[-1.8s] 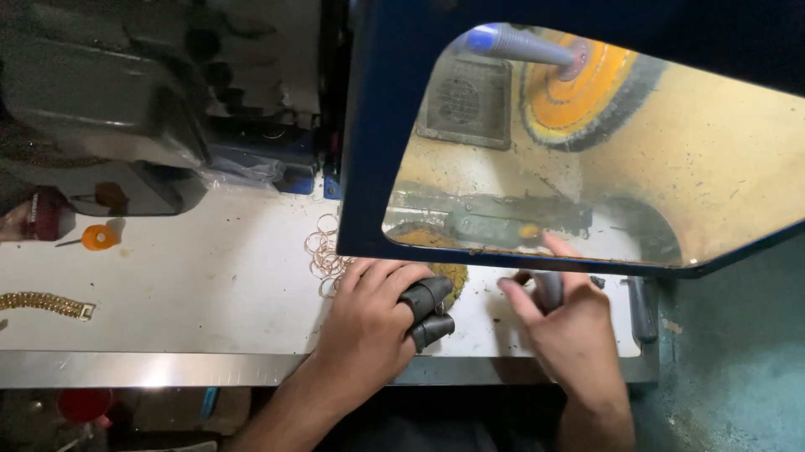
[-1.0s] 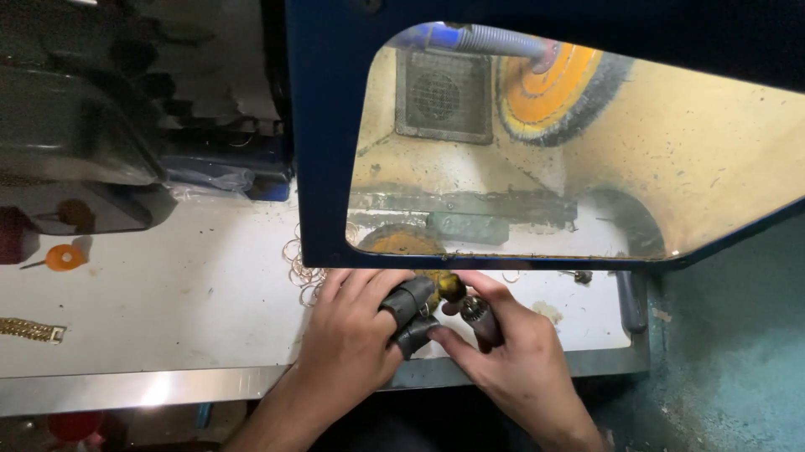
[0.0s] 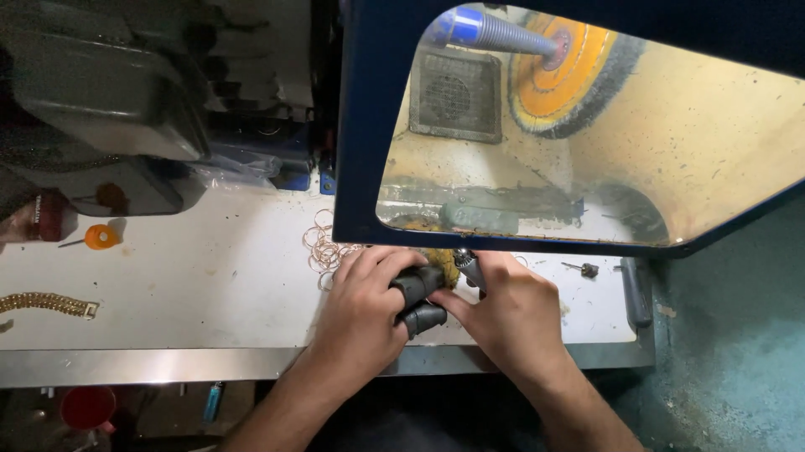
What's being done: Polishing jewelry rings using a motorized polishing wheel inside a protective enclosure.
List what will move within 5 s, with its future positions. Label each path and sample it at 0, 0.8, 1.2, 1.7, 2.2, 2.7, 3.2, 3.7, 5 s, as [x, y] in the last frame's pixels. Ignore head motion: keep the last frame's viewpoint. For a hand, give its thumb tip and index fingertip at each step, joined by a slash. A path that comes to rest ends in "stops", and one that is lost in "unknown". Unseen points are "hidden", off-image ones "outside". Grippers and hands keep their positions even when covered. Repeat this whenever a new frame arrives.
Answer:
grey rotary polishing handpiece: [474, 271] [491, 268] [567, 274] [586, 279] [561, 286] [528, 286] [498, 293] [482, 304] [486, 290]
thin copper ring: [519, 260] [519, 260] [519, 260] [519, 260] [519, 260] [482, 274] [445, 286] [429, 292] [429, 285]
left hand: [395, 308]/[422, 274] [429, 308]/[420, 282] [437, 316]/[418, 290] [434, 323]/[418, 292] [439, 321]/[417, 290] [436, 319]/[420, 286] [432, 311]/[426, 274] [412, 307]/[423, 274] [401, 314]/[421, 282]
right hand: [432, 295]/[472, 261] [443, 297]/[483, 233] [535, 269]/[570, 236] [559, 275]/[589, 245] [528, 291]/[559, 288] [495, 280]/[496, 277] [466, 298]/[486, 260] [454, 307]/[471, 268] [456, 295]/[474, 287]

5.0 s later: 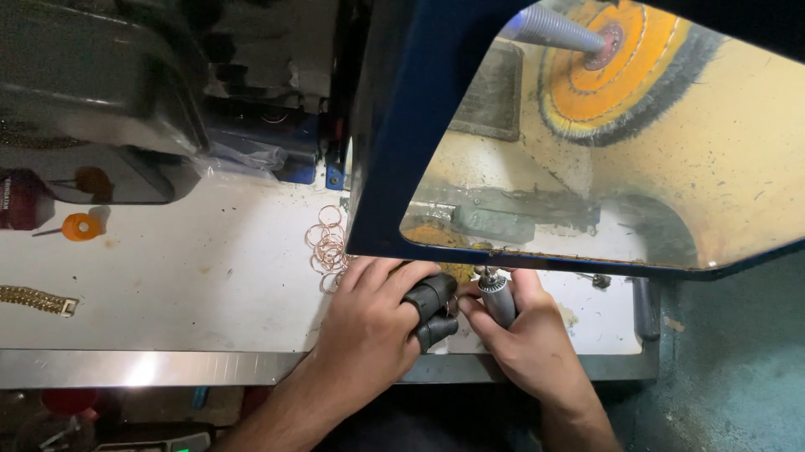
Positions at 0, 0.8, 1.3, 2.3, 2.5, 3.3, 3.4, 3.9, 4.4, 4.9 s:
grey rotary polishing handpiece: [498, 299] [482, 311] [491, 300] [539, 289] [534, 283] [495, 314] stops
left hand: [409, 321]/[432, 289] [402, 323]/[432, 289] [401, 327]/[427, 295] [412, 327]/[430, 304] [408, 322]/[431, 300] [405, 322]/[443, 292] [402, 323]/[440, 294] [422, 318]/[449, 294] [408, 326]/[436, 303] [417, 323]/[439, 300]
right hand: [466, 303]/[485, 295] [450, 318]/[476, 271] [446, 312]/[475, 279] [517, 289]/[548, 273] [508, 279]/[544, 293] [469, 324]/[485, 295] [469, 323]/[486, 296] [468, 327]/[488, 299] [470, 318]/[489, 294] [471, 318]/[489, 297]

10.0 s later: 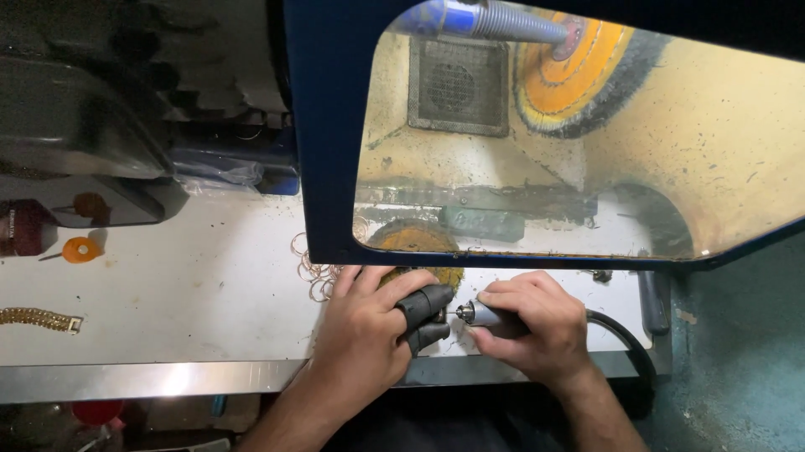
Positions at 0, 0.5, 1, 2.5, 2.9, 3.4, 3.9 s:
grey rotary polishing handpiece: [491, 316] [523, 309] [567, 299] [587, 200] stops
worn yellow buffing wheel: [415, 257] [415, 257] [415, 257] [415, 257] [430, 287] [710, 263] hidden
pile of copper rings: [313, 266] [313, 266] [313, 266] [313, 266] [313, 266] [332, 266] hidden
left hand: [405, 326]/[422, 314] [415, 326]/[432, 296] [442, 326]/[429, 294] [291, 308]/[270, 262] [336, 319]/[288, 236] [309, 298]/[316, 257] [436, 322]/[469, 293]
right hand: [467, 325]/[483, 300] [495, 320]/[519, 292] [538, 291]/[572, 281] [537, 258]/[556, 211] [446, 349]/[459, 335] [715, 297]/[729, 301] [639, 300]/[646, 304]

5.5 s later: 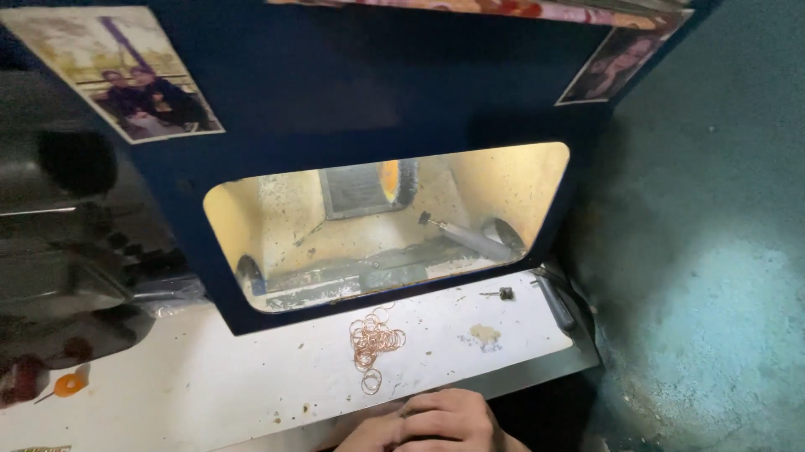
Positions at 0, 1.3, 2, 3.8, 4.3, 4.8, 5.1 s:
green polishing compound bar: [394, 276] [394, 276] [394, 276] [422, 239] [402, 232] [443, 325] [445, 355]
left hand: [431, 438]/[442, 442] [467, 341]/[472, 287] [304, 395]/[295, 375] unknown
right hand: outside/[399, 447] [554, 302]/[557, 279] [481, 278]/[486, 269] [408, 246]/[413, 216] [392, 231]/[388, 217] [432, 352]/[431, 318] [419, 315]/[421, 303]

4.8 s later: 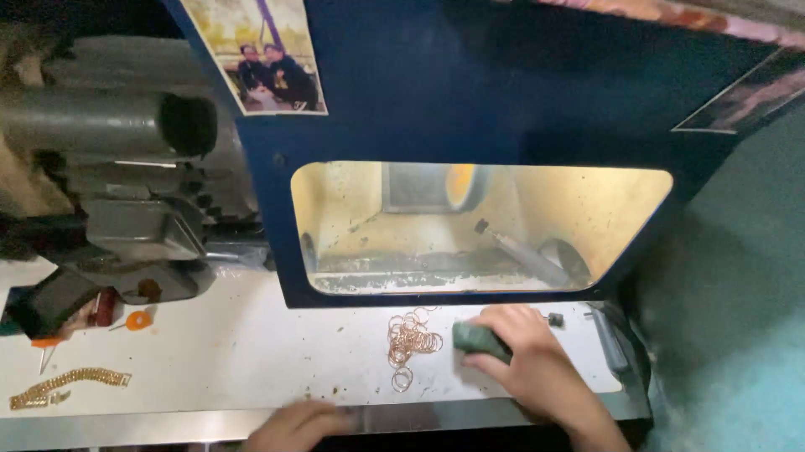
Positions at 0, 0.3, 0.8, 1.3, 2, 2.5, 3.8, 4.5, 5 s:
green polishing compound bar: [481, 340] [478, 371] stops
small stack of copper rings: hidden hidden [440, 260] [457, 229] [459, 218] [457, 222] [454, 214] [462, 219] [462, 226]
left hand: outside/[356, 423] [405, 398]/[402, 315] [436, 269]/[435, 249] [458, 225]/[452, 223] [457, 212]/[463, 223] [457, 221]/[460, 223] [454, 210]/[458, 214] [461, 214]/[468, 215] [454, 230]/[455, 223]
right hand: [465, 365]/[470, 331] [459, 325]/[462, 313] [451, 252]/[447, 255] [458, 227]/[456, 224] [469, 217]/[467, 232] [458, 225]/[460, 227] [457, 211]/[452, 221] [465, 213]/[458, 219] [466, 226]/[469, 218]

